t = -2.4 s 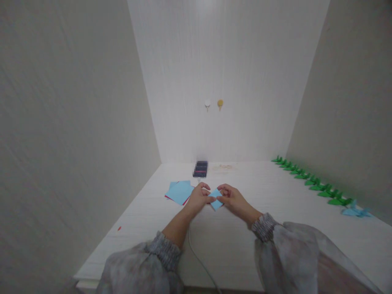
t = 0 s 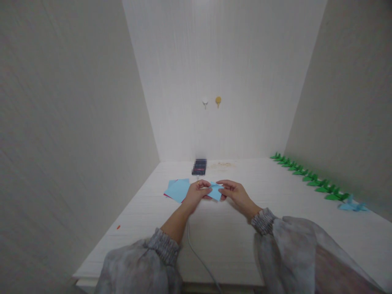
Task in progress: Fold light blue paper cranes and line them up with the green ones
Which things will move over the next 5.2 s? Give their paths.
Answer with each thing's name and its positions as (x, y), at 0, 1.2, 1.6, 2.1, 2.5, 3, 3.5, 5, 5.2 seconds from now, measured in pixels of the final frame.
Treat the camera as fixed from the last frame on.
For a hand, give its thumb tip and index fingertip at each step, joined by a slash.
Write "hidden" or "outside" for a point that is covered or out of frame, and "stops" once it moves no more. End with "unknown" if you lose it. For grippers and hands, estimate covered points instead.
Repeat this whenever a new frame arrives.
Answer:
folded light blue paper: (215, 192) (217, 204) stops
left hand: (214, 190)/(210, 187) (211, 201)/(218, 200) stops
right hand: (219, 190)/(217, 185) (223, 200)/(221, 204) (225, 201)/(222, 205) (225, 201)/(220, 203) (227, 204)/(218, 204) (227, 205)/(220, 207) (227, 203)/(219, 201) stops

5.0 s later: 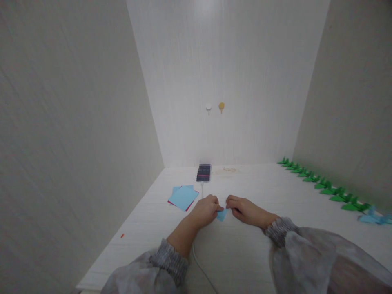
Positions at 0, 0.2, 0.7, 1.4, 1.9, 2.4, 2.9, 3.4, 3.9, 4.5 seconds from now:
left hand: (217, 211)/(224, 211) (217, 211)/(224, 212) (214, 210)/(221, 207) (215, 209)/(215, 211) (213, 210)/(213, 212) (215, 212)/(224, 207) (218, 209)/(215, 211) (209, 212)/(210, 212) (214, 211)/(217, 212) (216, 210)/(214, 212)

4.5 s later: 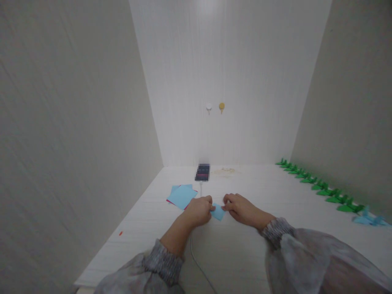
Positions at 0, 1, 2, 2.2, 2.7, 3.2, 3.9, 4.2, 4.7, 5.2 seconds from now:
folded light blue paper: (218, 212) (219, 215) (225, 213) (220, 201) stops
left hand: (213, 209)/(212, 211) (217, 211)/(217, 203) (224, 211)/(220, 201) (221, 200)/(216, 193) (220, 195)/(215, 191) (219, 192)/(214, 196) (218, 192)/(216, 193) (217, 192)/(215, 194) (217, 194)/(217, 191) (215, 193)/(214, 188)
right hand: (229, 210)/(223, 212) (226, 209)/(224, 210) (221, 199)/(222, 202) (223, 195)/(223, 192) (225, 196)/(227, 193) (222, 198)/(227, 191) (223, 199)/(228, 191) (222, 199)/(227, 195) (223, 196)/(221, 194) (223, 197)/(220, 195)

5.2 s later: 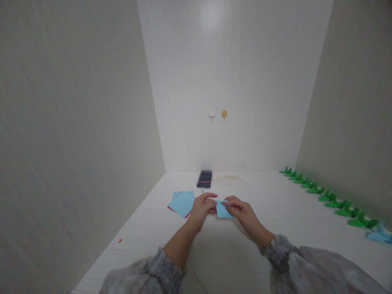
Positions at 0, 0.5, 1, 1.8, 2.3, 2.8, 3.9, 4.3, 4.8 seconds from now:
folded light blue paper: (223, 209) (222, 210) (223, 210) (225, 210) (225, 211) (225, 211) (229, 214) (225, 209) (229, 210)
left hand: (218, 203)/(216, 197) (218, 200)/(215, 196) (220, 201)/(216, 198) (224, 205)/(220, 202) (223, 205)/(220, 202) (223, 206)/(219, 203) (229, 216)/(219, 203) (225, 212)/(214, 201) (226, 218)/(217, 204)
right hand: (226, 207)/(223, 205) (226, 208)/(222, 207) (227, 205)/(224, 208) (227, 207)/(227, 206) (227, 207)/(227, 206) (226, 209)/(226, 205) (229, 206)/(228, 203) (227, 206)/(229, 200) (231, 206)/(231, 198)

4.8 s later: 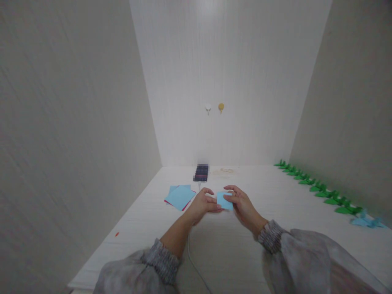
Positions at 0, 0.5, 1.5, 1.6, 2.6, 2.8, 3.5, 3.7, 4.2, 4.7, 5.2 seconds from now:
folded light blue paper: (224, 200) (224, 200) (222, 206) (222, 208) (218, 198) (218, 199) (220, 215) (220, 215) (220, 217) stops
left hand: (221, 207)/(212, 195) (220, 202)/(214, 195) (223, 208)/(214, 194) (223, 209)/(215, 195) (219, 200)/(209, 191) (218, 200)/(208, 191) (217, 211)/(216, 208) (216, 212)/(216, 209) (215, 211)/(216, 211) stops
right hand: (225, 196)/(226, 189) (226, 196)/(227, 189) (221, 201)/(221, 200) (220, 202)/(222, 204) (222, 194)/(222, 205) (224, 192)/(223, 204) (223, 208)/(220, 210) (224, 209)/(222, 210) (224, 210)/(223, 209) (224, 210)/(224, 212) (225, 212)/(223, 214)

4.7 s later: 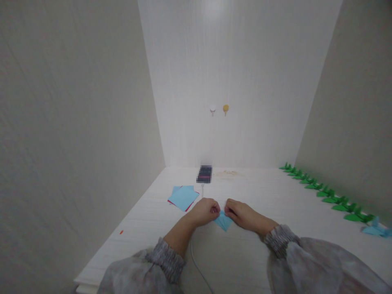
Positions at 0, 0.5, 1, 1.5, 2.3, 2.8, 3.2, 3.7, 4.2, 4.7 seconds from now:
left hand: (218, 214)/(220, 213) (216, 215)/(221, 214) (218, 218)/(222, 216) (217, 219)/(220, 218) (217, 221)/(216, 222) (215, 221)/(214, 221) (216, 220)/(212, 222) (216, 216)/(209, 221) (217, 221)/(216, 222) (217, 220)/(218, 219)
right hand: (227, 212)/(227, 215) (229, 214)/(227, 217) (228, 215)/(225, 218) (229, 216)/(226, 219) (235, 220)/(231, 225) (231, 219)/(230, 224) (233, 221)/(224, 223) (232, 219)/(227, 224) (232, 218)/(230, 225) (232, 216)/(228, 220)

